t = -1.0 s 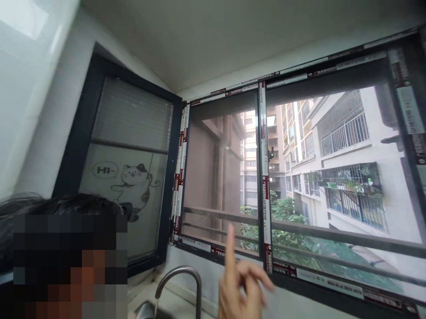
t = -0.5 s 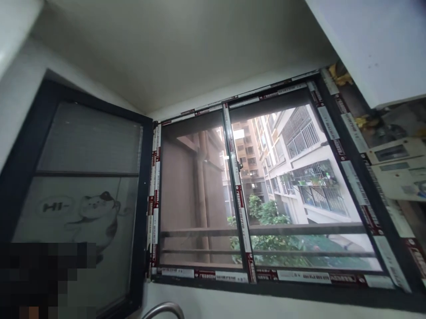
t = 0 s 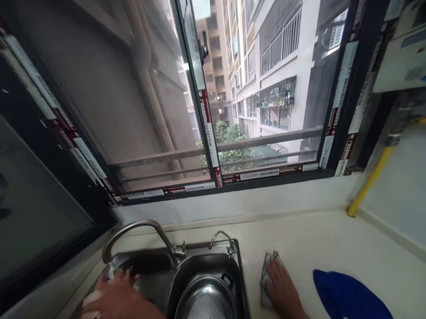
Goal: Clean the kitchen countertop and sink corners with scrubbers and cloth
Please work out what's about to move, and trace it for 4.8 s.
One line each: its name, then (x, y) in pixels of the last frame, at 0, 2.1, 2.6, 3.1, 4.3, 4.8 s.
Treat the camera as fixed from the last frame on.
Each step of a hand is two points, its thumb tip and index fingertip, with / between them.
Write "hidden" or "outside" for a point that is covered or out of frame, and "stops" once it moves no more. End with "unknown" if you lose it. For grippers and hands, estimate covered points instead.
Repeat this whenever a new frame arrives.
grey scouring pad: (268, 276) (282, 236) (243, 236) (248, 246) (249, 275) (239, 243)
left hand: (151, 289)/(158, 270) (151, 289)/(150, 288) (139, 273)/(134, 279) (139, 274)/(135, 277) unknown
right hand: (267, 279)/(263, 263) (281, 240)/(283, 230) (245, 254)/(238, 239) (253, 256)/(245, 243) (247, 275)/(246, 271) (241, 248)/(240, 246)

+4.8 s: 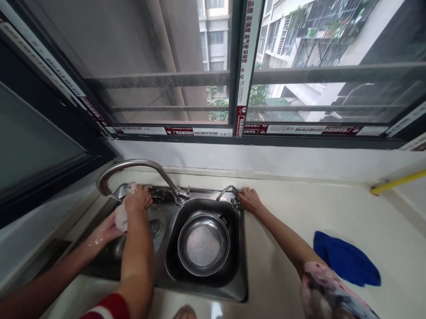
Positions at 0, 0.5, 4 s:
left hand: (156, 191)/(147, 201) (148, 205)/(147, 200) (139, 216)/(134, 231)

